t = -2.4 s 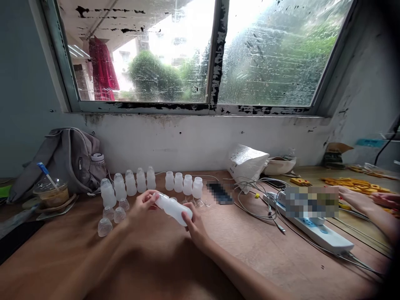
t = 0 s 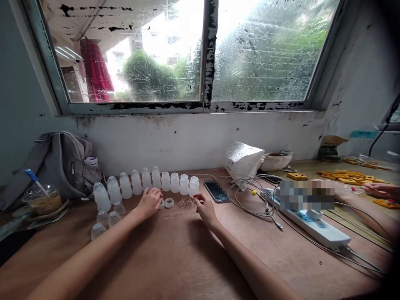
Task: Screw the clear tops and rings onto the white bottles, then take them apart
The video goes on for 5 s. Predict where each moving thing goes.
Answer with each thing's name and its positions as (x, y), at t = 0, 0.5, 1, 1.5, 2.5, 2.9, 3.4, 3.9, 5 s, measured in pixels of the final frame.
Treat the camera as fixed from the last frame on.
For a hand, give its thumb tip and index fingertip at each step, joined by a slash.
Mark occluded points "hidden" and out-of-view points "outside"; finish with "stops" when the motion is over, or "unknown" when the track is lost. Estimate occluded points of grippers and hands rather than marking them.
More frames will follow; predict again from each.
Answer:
white bottle: (166, 182) (166, 182) (166, 182) (166, 182) (166, 182) (166, 182) (166, 182) (166, 182) (152, 221)
white screw ring: (161, 203) (167, 214) (164, 218) (167, 229) (168, 226) (174, 219) (174, 218) (183, 212) (178, 205)
clear silicone nipple: (189, 203) (189, 203) (173, 220) (168, 226) hidden hidden hidden hidden (178, 205)
left hand: (161, 197)/(163, 197) (168, 218)/(170, 212) (165, 223)/(168, 210) (169, 235)/(170, 222) (168, 217)/(168, 221) (171, 221)/(172, 220) (168, 231)/(172, 224) (171, 197)/(172, 192) (154, 220)/(157, 215)
right hand: (195, 198)/(193, 198) (192, 205)/(190, 201) (177, 220)/(176, 217) (182, 220)/(176, 218) (174, 224)/(172, 223) (178, 219)/(179, 218) (180, 222)/(179, 218) (186, 214)/(181, 208) (181, 211)/(177, 200)

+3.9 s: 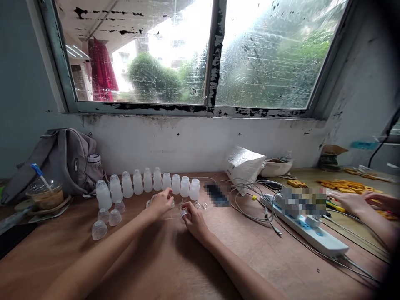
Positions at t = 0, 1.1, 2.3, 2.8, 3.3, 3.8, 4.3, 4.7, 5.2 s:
white bottle: (167, 182) (154, 220) (158, 224) (157, 225) (158, 228) (158, 225) (158, 226) (158, 230) (156, 233)
white screw ring: (184, 213) (179, 206) (169, 219) (169, 220) (170, 223) stops
clear silicone nipple: hidden (179, 206) (174, 218) (174, 217) (176, 220) stops
left hand: (172, 198)/(173, 192) (156, 219)/(159, 215) (161, 229)/(162, 214) (161, 230)/(162, 215) (163, 236)/(164, 218) (163, 236)/(163, 216) (163, 237)/(164, 216) (164, 240)/(165, 219) (165, 237)/(166, 223)
right hand: (187, 216)/(182, 209) (182, 212)/(178, 201) (179, 216)/(175, 216) (179, 215)/(176, 217) (179, 215)/(180, 224) (177, 218)/(178, 217) (178, 216)/(179, 219) (177, 214)/(185, 227) (177, 221)/(178, 219)

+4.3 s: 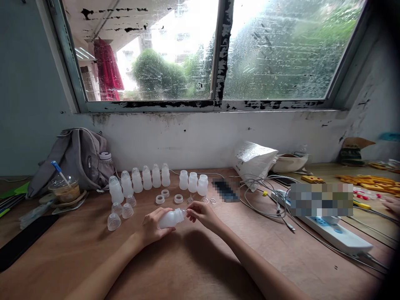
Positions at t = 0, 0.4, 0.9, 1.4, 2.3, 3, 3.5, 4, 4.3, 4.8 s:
white bottle: (168, 219) (169, 223) (166, 226) (166, 231) (172, 224) (169, 234) (176, 227) (180, 208) (182, 204) (191, 202)
white screw ring: (179, 215) (180, 218) (180, 217) (180, 217) (182, 219) (179, 213) (178, 203) (178, 194) (178, 190) (179, 193)
clear silicone nipple: (185, 213) (185, 216) (186, 215) (186, 213) hidden hidden hidden hidden (175, 182) (173, 189)
left hand: (173, 229)/(173, 210) (175, 232)/(174, 213) (176, 230)/(176, 217) (174, 222)/(178, 224) (179, 233)/(179, 216) (180, 227)/(182, 228) (185, 222)/(186, 221) (187, 214)/(181, 200) (184, 198)/(183, 196) (164, 220)/(164, 211)
right hand: (187, 210)/(188, 214) (187, 208)/(194, 220) (187, 215)/(187, 213) (187, 218)/(184, 212) (185, 211)/(187, 220) (181, 215)/(178, 216) (178, 204)/(176, 207) (180, 195)/(178, 196) (190, 198)/(184, 199) (199, 198)/(194, 200)

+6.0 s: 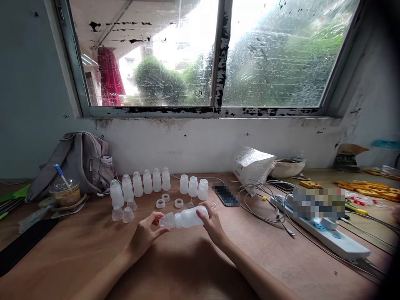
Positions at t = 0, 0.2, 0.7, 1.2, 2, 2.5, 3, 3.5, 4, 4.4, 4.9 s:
white bottle: (193, 217) (192, 218) (190, 226) (187, 222) (174, 181) stops
white screw ring: (177, 220) (177, 221) (174, 230) (170, 219) hidden hidden hidden hidden hidden hidden hidden
white screw ring: (161, 203) (161, 203) (161, 203) (161, 203) (161, 203) (161, 203) (161, 203) (160, 201) (172, 213) (173, 217) (176, 214)
clear silicone nipple: (190, 204) (190, 204) (190, 204) (190, 204) (190, 204) (190, 204) (190, 204) (185, 209) (180, 213) (174, 216) hidden
clear dome cap: (167, 221) (167, 222) (166, 232) (162, 219) (174, 170) stops
left hand: (168, 229)/(164, 218) (169, 231)/(165, 219) (171, 238)/(170, 228) (167, 223)/(166, 213) (175, 173)/(177, 167) (174, 174)/(178, 169) (170, 182)/(170, 176) (163, 201)/(160, 197) (174, 217)/(174, 209) (176, 223)/(177, 211) (176, 208)/(177, 212)
right hand: (197, 210)/(197, 211) (196, 210)/(197, 213) (194, 217)/(194, 220) (190, 221)/(191, 218) (195, 209)/(195, 206) (196, 209)/(195, 206) (197, 210)/(195, 206) (188, 205)/(187, 203) (185, 213)/(179, 210) (186, 213)/(181, 210) (181, 216)/(178, 213)

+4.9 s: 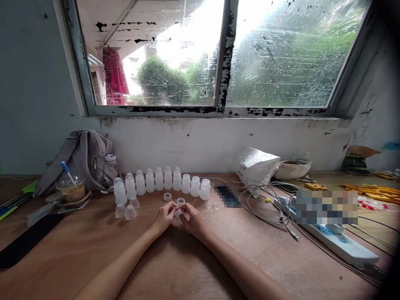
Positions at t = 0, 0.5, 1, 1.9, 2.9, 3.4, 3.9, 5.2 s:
white bottle: (186, 184) (186, 184) (186, 184) (186, 181) (186, 211) (186, 208) (185, 210) (192, 215)
white screw ring: (177, 212) (182, 208) (182, 207) (166, 198) (164, 198) (173, 202) (174, 206) (179, 207)
clear silicone nipple: hidden hidden hidden hidden (164, 198) hidden hidden (174, 204)
left hand: (178, 207)/(179, 211) (184, 209)/(185, 204) (184, 213)/(186, 204) (165, 197)/(162, 197) (160, 195)/(164, 203) (169, 198)/(170, 205) (171, 200)/(171, 208) (178, 206)/(180, 200)
right hand: (183, 214)/(180, 212) (187, 207)/(186, 207) (188, 208)/(187, 205) (175, 186)/(182, 176) (184, 209)/(187, 196) (185, 214)/(187, 202) (186, 214)/(184, 203) (191, 206)/(185, 213)

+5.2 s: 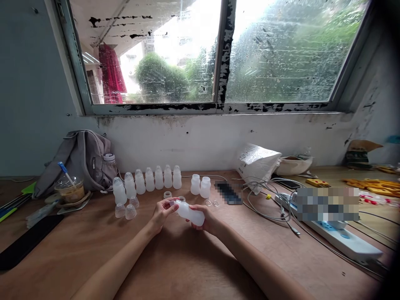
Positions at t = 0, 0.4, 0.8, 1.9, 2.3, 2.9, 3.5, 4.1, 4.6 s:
white bottle: (193, 214) (192, 209) (189, 210) (187, 215) (187, 220) (184, 218) (183, 213) (181, 202) (186, 181)
white screw ring: (179, 206) (178, 199) (175, 207) (170, 218) (170, 223) (167, 218) (184, 201) hidden hidden
clear dome cap: (131, 212) (131, 213) (131, 213) (162, 219) (162, 224) (159, 219) (184, 196) (183, 185) (186, 170)
left hand: (178, 205)/(180, 199) (145, 206)/(147, 200) (124, 213)/(135, 206) (166, 224)/(165, 213) (167, 231)/(166, 219) (165, 223)/(163, 210) (160, 212)/(160, 206) (161, 217)/(162, 212) (162, 219)/(165, 215)
right hand: (191, 205)/(185, 212) (192, 202)/(186, 205) (192, 205)/(188, 204) (190, 214)/(189, 209) (189, 219)/(190, 213) (185, 220)/(186, 214) (181, 221)/(185, 210) (180, 188)/(180, 181) (183, 172)/(185, 167)

